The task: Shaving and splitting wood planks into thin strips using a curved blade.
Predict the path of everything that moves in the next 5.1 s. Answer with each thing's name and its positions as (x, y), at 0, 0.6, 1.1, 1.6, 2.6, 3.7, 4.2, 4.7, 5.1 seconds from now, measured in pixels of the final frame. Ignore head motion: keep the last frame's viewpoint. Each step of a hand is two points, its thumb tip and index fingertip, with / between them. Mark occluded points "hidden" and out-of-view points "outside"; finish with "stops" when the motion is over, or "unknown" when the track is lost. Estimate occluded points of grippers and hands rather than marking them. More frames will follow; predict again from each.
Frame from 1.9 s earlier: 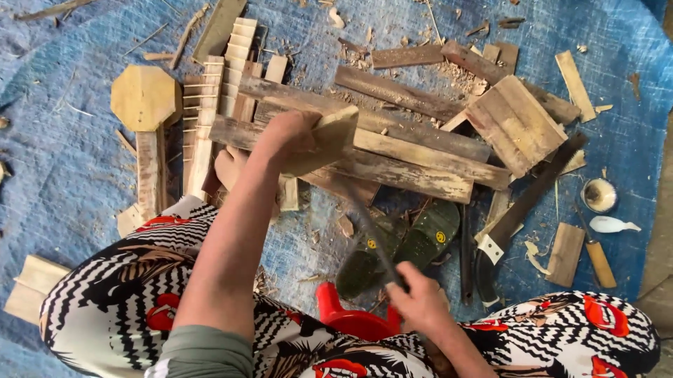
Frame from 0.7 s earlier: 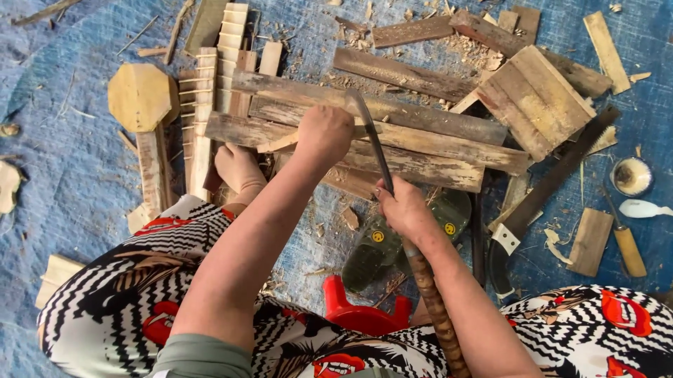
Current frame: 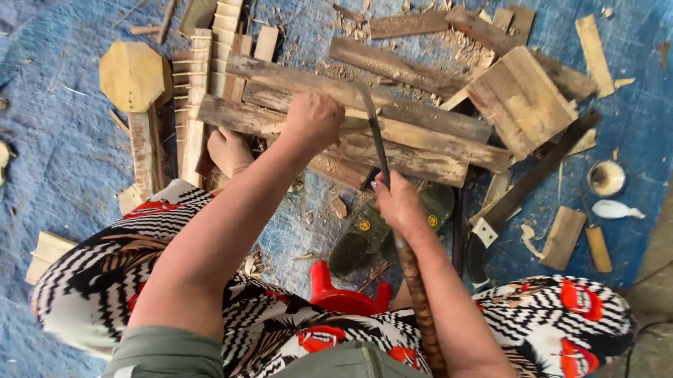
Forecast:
curved billhook knife with long wooden handle: (395, 223) (394, 211) (386, 207) (388, 220) (387, 222) (390, 222) (398, 189) (395, 227) (384, 200)
small thin light wooden board: (321, 126) (319, 149) (315, 151) (309, 149) (311, 152) (326, 158) (327, 159) (323, 163) (321, 163)
left hand: (328, 128)/(325, 128) (321, 141)/(321, 148) (323, 141)/(327, 150) (330, 147)/(335, 153) (328, 146)/(333, 150) (331, 146)/(332, 149) (336, 147)/(341, 152) (331, 151)/(335, 155) (332, 151)/(335, 156)
right hand: (376, 187)/(373, 187) (373, 179)/(378, 180) (369, 175)/(371, 186) (367, 185)/(368, 200) (366, 189)/(365, 190) (374, 192)/(375, 190) (379, 191)/(382, 187) (372, 196)/(372, 195) (364, 194)/(369, 189)

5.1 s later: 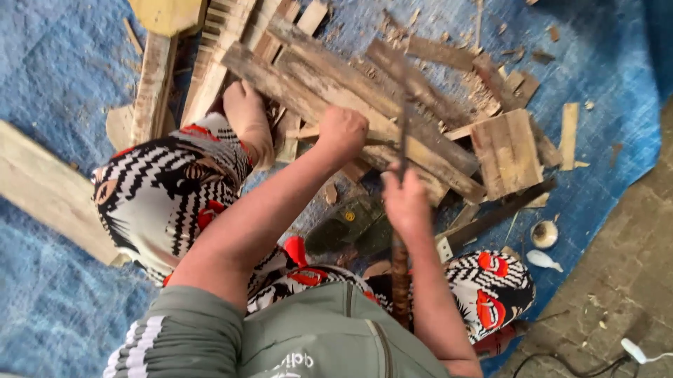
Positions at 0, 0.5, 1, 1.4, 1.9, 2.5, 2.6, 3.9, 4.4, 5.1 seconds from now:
curved billhook knife with long wooden handle: (402, 187) (390, 208) (390, 203) (437, 174) (390, 206) (390, 201) (388, 200) (389, 206) (388, 203) (440, 165)
small thin light wooden board: (339, 135) (337, 133) (337, 125) (338, 130) (333, 127) (327, 125) (326, 120) (328, 116) (326, 113) (330, 109)
left hand: (353, 128)/(353, 133) (358, 128)/(359, 135) (346, 117)/(345, 123) (352, 121)/(352, 126) (353, 119)/(356, 126) (360, 117)/(361, 122) (360, 119)/(361, 124) (358, 112)/(355, 117) (359, 116)/(355, 114) (362, 105)/(347, 104)
right hand: (387, 176)/(389, 173) (376, 179)/(377, 179) (376, 170)/(373, 170) (411, 171)/(409, 157) (377, 172)/(373, 171) (378, 171)/(376, 175) (376, 175)/(374, 175) (374, 171)/(372, 169) (388, 167)/(385, 169) (413, 162)/(413, 148)

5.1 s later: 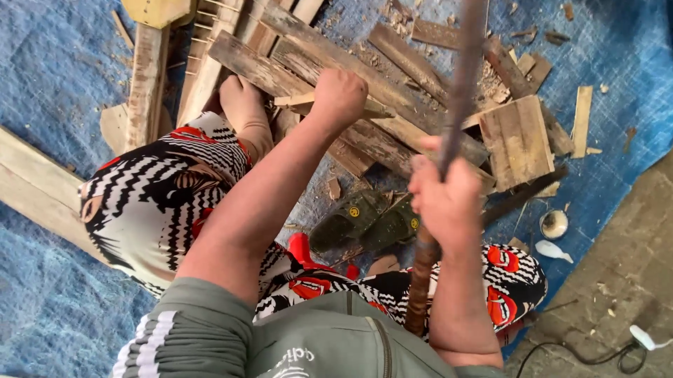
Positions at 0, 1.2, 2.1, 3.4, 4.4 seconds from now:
curved billhook knife with long wooden handle: (445, 166) (393, 196) (390, 195) (393, 195) (398, 180)
left hand: (363, 101)/(347, 99) (365, 88)/(362, 94) (355, 98)/(349, 109) (365, 99)/(350, 106) (358, 96)/(353, 105)
right hand: (417, 163)/(417, 148) (380, 157)/(377, 163) (381, 163)/(381, 165) (379, 159)/(376, 160) (384, 163)/(383, 159)

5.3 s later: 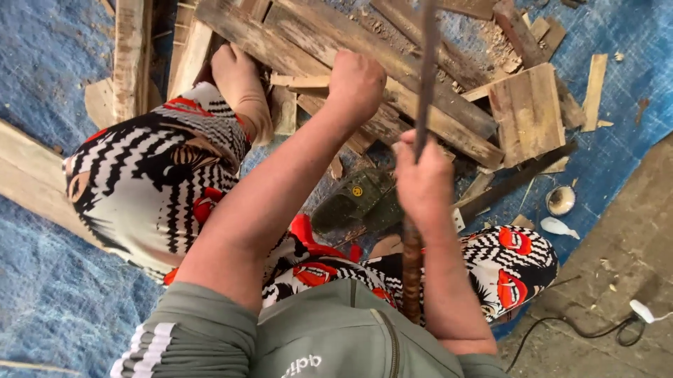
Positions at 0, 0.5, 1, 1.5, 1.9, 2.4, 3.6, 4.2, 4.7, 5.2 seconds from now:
curved billhook knife with long wooden handle: (419, 155) (413, 182) (410, 175) (401, 192) (402, 183) (398, 182) (401, 182) (398, 177) (442, 144) (400, 184)
small thin light wooden board: (326, 84) (319, 89) (333, 100) (337, 99) (344, 93) (331, 92) (327, 83) (323, 78) (329, 73) (329, 76)
left hand: (371, 80)/(357, 91) (362, 83)/(350, 95) (380, 99)/(351, 90) (374, 92)/(357, 92) (364, 103)/(349, 89) (370, 96)/(360, 100) (367, 84)/(356, 90) (368, 76)/(362, 81) (371, 70)/(361, 79) (369, 77)/(361, 84)
right hand: (399, 146)/(399, 141) (402, 152)/(400, 151) (397, 151)/(400, 148) (388, 157)/(390, 157) (391, 149)/(392, 148) (388, 151)/(391, 154) (385, 148)/(381, 149) (384, 143)/(384, 149) (419, 139)/(420, 137) (382, 145)/(379, 148)

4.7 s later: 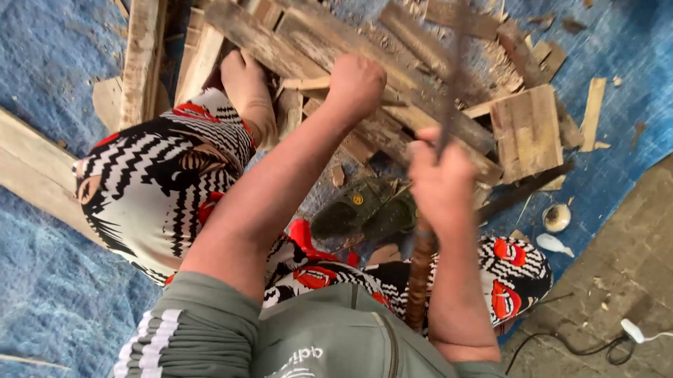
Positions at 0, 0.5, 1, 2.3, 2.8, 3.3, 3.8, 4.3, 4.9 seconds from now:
curved billhook knife with long wooden handle: (439, 158) (397, 195) (422, 190) (446, 166) (395, 188) (442, 164) (391, 188) (451, 169) (389, 191)
small thin light wooden board: (330, 86) (330, 88) (340, 89) (331, 90) (326, 86) (328, 90) (321, 79) (324, 88) (316, 80)
left hand: (372, 85)/(361, 93) (369, 91)/(361, 97) (371, 83)/(355, 85) (372, 84)/(351, 91) (362, 83)/(354, 90) (381, 108)/(345, 91) (365, 79)/(357, 89) (361, 79)/(348, 83) (357, 86)/(350, 89)
right hand: (417, 152)/(417, 150) (380, 157)/(377, 159) (413, 154)/(408, 152) (412, 158)/(414, 141) (377, 158)/(370, 154) (409, 159)/(410, 142) (374, 157)/(366, 154) (414, 159)/(414, 144) (373, 155)/(367, 157)

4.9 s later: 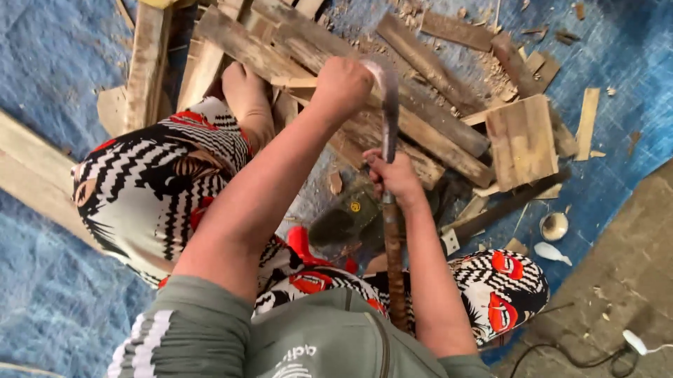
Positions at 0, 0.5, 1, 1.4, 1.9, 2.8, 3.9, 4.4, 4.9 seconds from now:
curved billhook knife with long wooden handle: (389, 195) (388, 189) (395, 197) (396, 199) (421, 192) (461, 178) (387, 201) stops
small thin light wooden board: (318, 86) (323, 81) (334, 104) (334, 108) (341, 109) (337, 104) (329, 98) (331, 91) (325, 89)
left hand: (357, 92)/(351, 95) (379, 101)/(353, 92) (385, 122)/(349, 102) (378, 116)/(352, 101) (370, 102)/(363, 104) (374, 95)/(361, 102) (373, 95)/(369, 98) (370, 103)/(364, 103) (373, 107)/(362, 95)
right hand: (373, 160)/(367, 162) (380, 154)/(377, 160) (386, 162)/(388, 157) (393, 158)/(384, 162) (413, 165)/(411, 166) (426, 169)/(427, 158) (381, 156)/(383, 163) (372, 165)/(372, 164) (380, 157)/(382, 156)

